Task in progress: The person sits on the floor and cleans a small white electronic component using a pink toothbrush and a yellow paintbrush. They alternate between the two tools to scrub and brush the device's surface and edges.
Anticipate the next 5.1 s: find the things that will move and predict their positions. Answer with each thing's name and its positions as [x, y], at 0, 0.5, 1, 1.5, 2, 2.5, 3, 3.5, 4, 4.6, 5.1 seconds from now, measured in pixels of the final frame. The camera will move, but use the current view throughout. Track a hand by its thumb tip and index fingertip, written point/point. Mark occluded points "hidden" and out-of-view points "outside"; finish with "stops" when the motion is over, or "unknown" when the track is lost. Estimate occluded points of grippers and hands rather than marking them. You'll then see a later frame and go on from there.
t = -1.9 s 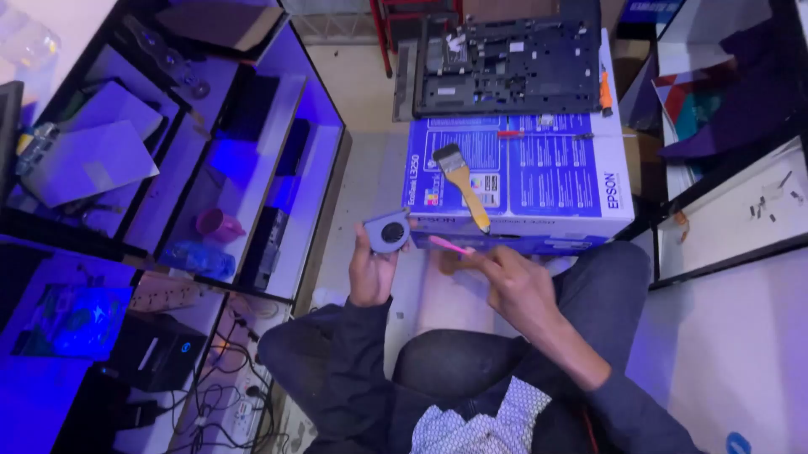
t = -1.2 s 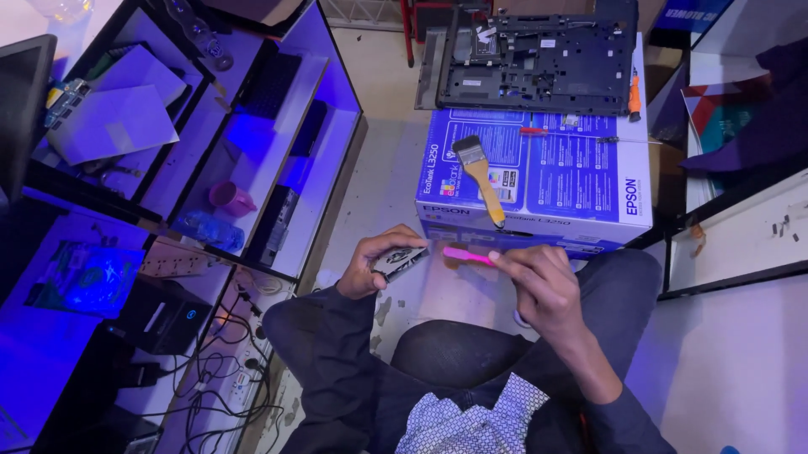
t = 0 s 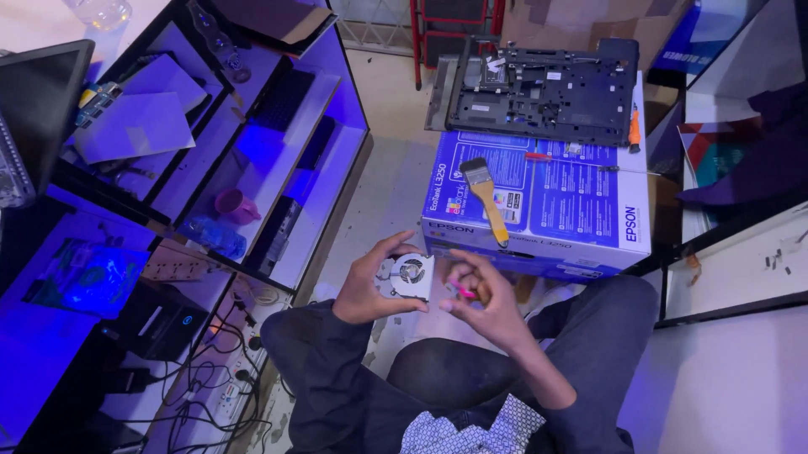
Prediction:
small white laptop cooling fan: [407, 276] [428, 281] [425, 281] [419, 283] [372, 306] [364, 294] [380, 300] [393, 297] [390, 300] [388, 281] [389, 288]
pink toothbrush: [465, 293] [475, 314] [466, 296] [446, 292] [425, 292] [429, 295] [417, 310] [416, 308] [432, 292] [424, 307] [457, 305]
left hand: [423, 312]/[408, 230] [433, 319]/[409, 231] [437, 311]/[420, 253] [426, 306]/[412, 252] [368, 331]/[368, 276] [352, 308]/[366, 268] [352, 304]/[382, 279] [369, 304]/[395, 272] [367, 310]/[389, 280] [380, 309]/[383, 262] [417, 301]/[372, 262]
right hand: [440, 305]/[455, 251] [433, 307]/[442, 254] [433, 304]/[439, 266] [446, 302]/[442, 275] [430, 311]/[429, 286] [436, 311]/[431, 292] [430, 329]/[422, 307] [430, 326]/[421, 309] [441, 305]/[433, 284] [449, 314]/[435, 308] [434, 308]/[438, 293]

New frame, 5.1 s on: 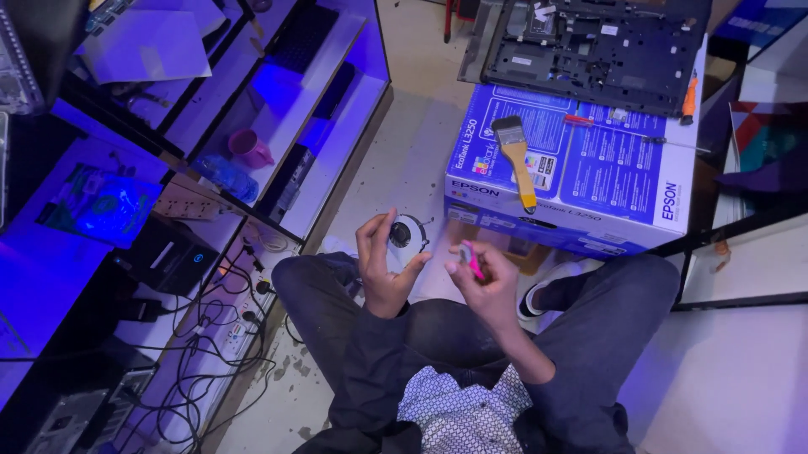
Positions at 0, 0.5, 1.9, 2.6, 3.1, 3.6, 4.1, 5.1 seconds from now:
small white laptop cooling fan: [405, 240] [418, 248] [417, 244] [410, 216] [401, 205] [396, 201] [383, 198] [367, 198]
pink toothbrush: [473, 264] [475, 244] [463, 222] [471, 209] [451, 232] [469, 232] [429, 222] [430, 230]
left hand: [433, 256]/[390, 211] [451, 263]/[403, 223] [424, 279]/[414, 216] [397, 222]/[416, 205] [392, 201]/[405, 202] [385, 195]/[396, 200] [377, 196]/[385, 200] [359, 194]/[369, 193]
right hand: [450, 265]/[455, 249] [444, 247]/[444, 246] [477, 223]/[493, 237] [481, 221]/[470, 228] [482, 249]/[464, 236] [495, 240]/[475, 229] [457, 230]/[440, 220] [448, 249]/[439, 238]

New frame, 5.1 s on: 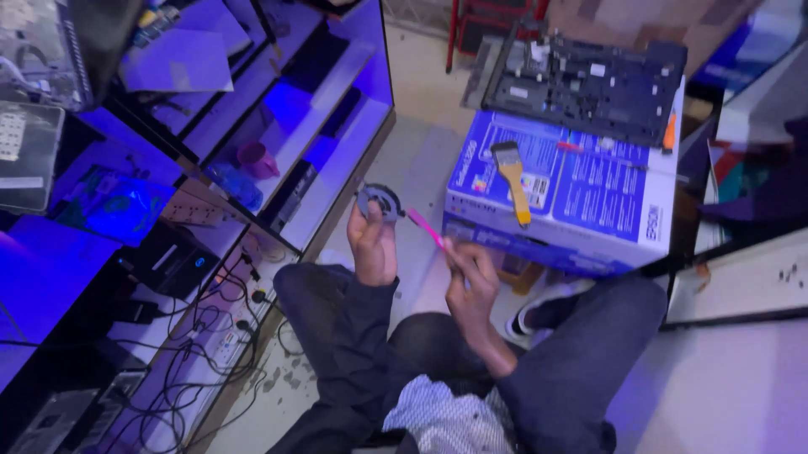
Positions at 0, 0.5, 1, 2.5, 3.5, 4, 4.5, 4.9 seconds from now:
small white laptop cooling fan: [379, 203] [383, 203] [389, 202] [407, 216] [407, 226] [405, 225] [397, 223] [395, 221]
pink toothbrush: [436, 237] [425, 243] [453, 246] [437, 229] [436, 240] [436, 239] [455, 246] [433, 246]
left hand: [373, 199]/[381, 198] [371, 196]/[383, 201] [377, 196]/[389, 197] [402, 214]/[406, 212] [379, 208]/[412, 202] [379, 211]/[407, 208] [366, 209]/[395, 207] [369, 207]/[397, 205]
right hand: [451, 256]/[444, 244] [446, 260]/[434, 251] [471, 264]/[461, 250] [418, 220]/[426, 214] [461, 248]/[440, 231] [467, 251]/[445, 235] [477, 265]/[461, 243] [458, 263]/[440, 246]

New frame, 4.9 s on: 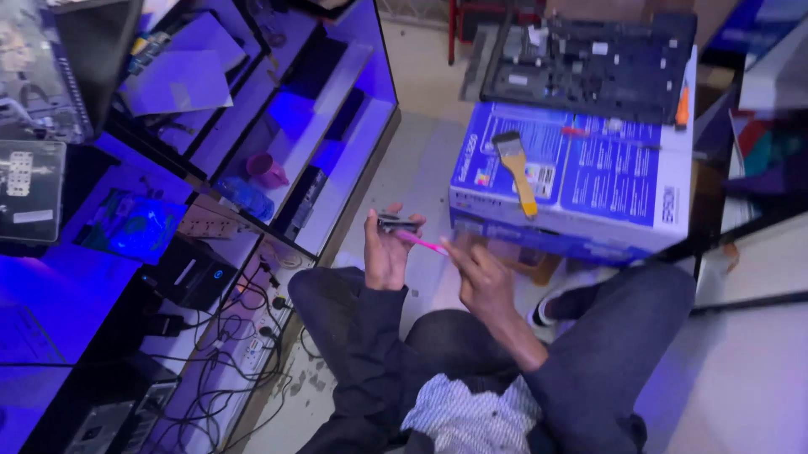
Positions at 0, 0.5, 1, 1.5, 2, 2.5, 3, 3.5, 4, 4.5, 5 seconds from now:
small white laptop cooling fan: [396, 223] [390, 220] [409, 220] [420, 223] [407, 226] [400, 220] [392, 206] [397, 188] [402, 180] [404, 184] [408, 188]
pink toothbrush: [434, 247] [454, 235] [451, 251] [452, 237] [484, 236] [573, 181] [579, 186] stops
yellow paintbrush: [516, 172] [516, 172] [516, 172] [516, 172] [516, 172] [516, 172] [489, 191] [439, 222] [446, 220] [451, 215] [447, 221]
left hand: [369, 212]/[398, 207] [363, 212]/[391, 201] [381, 212]/[414, 189] [394, 216]/[420, 195] [383, 222]/[403, 206] [364, 215]/[401, 205] [359, 208]/[386, 191] [373, 189]/[389, 169] [378, 183]/[396, 161] [377, 185]/[400, 164] [381, 188]/[407, 169]
right hand: [463, 261]/[442, 246] [474, 257]/[455, 234] [469, 267]/[457, 253] [478, 262]/[457, 249] [494, 255]/[489, 237] [571, 193]/[580, 184] [500, 227]/[513, 204] [457, 247]/[454, 226] [460, 239]/[457, 220] [465, 230]/[460, 216] [462, 242]/[456, 229]

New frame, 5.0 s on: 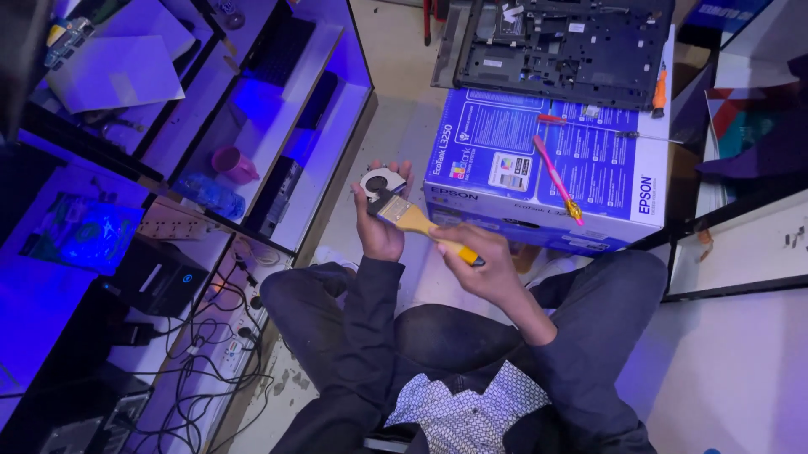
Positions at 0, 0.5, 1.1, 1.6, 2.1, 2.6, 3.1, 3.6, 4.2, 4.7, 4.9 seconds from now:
small white laptop cooling fan: [380, 185] [377, 188] [377, 190] [383, 189] [388, 193] [353, 211] [310, 210] [344, 203] [364, 217] [370, 206] [381, 207]
yellow paintbrush: [419, 223] [446, 228] [477, 202] [431, 232] [503, 214] [488, 226] [396, 336] [448, 243] [435, 246] [423, 239] [447, 219]
left hand: [351, 187]/[378, 165] [348, 190]/[376, 164] [350, 193]/[371, 166] [353, 192]/[377, 166] [357, 194]/[380, 168] [328, 219]/[344, 191] [283, 220]/[293, 202] [318, 212]/[340, 192] [337, 221]/[363, 197] [348, 212]/[368, 183] [358, 209]/[376, 185]
right hand: [436, 244]/[429, 231] [460, 253]/[467, 238] [482, 231]/[485, 223] [444, 260]/[445, 247] [513, 231]/[513, 230] [501, 250]/[512, 244] [424, 400]/[419, 391] [474, 276]/[456, 244] [449, 268]/[447, 248] [456, 243]/[441, 238] [471, 221]/[460, 217]

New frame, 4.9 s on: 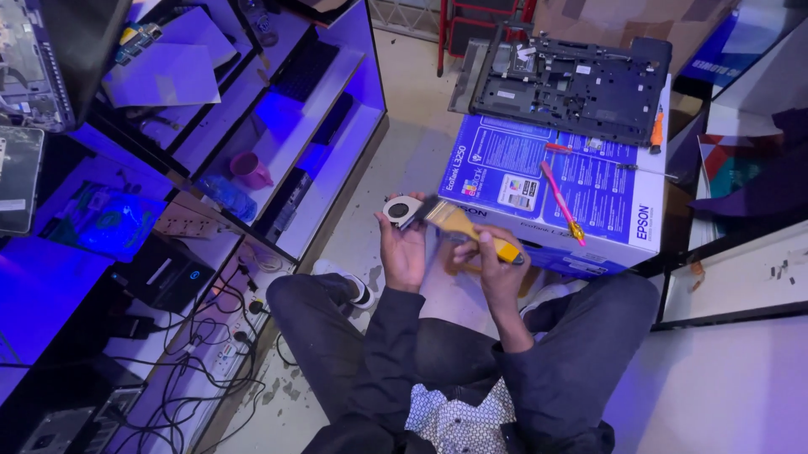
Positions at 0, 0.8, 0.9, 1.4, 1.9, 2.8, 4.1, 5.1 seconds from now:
small white laptop cooling fan: [403, 211] [406, 208] [405, 209] [412, 215] [490, 280] hidden [418, 231] [436, 241]
yellow paintbrush: [462, 227] [462, 248] [453, 249] [465, 242] [534, 251] hidden [442, 250] [487, 259]
left hand: [376, 214]/[394, 194] [383, 216]/[391, 192] [383, 218]/[391, 193] [384, 221]/[397, 197] [407, 249]/[420, 245] [363, 259]/[369, 257] [422, 256]/[415, 224] [419, 231]/[433, 210]
right hand: [485, 231]/[475, 226] [480, 264]/[473, 253] [472, 266]/[464, 257] [478, 254]/[471, 245] [551, 283]/[543, 271] [422, 288]/[423, 283] [420, 258]/[423, 247] [490, 257]/[481, 262]

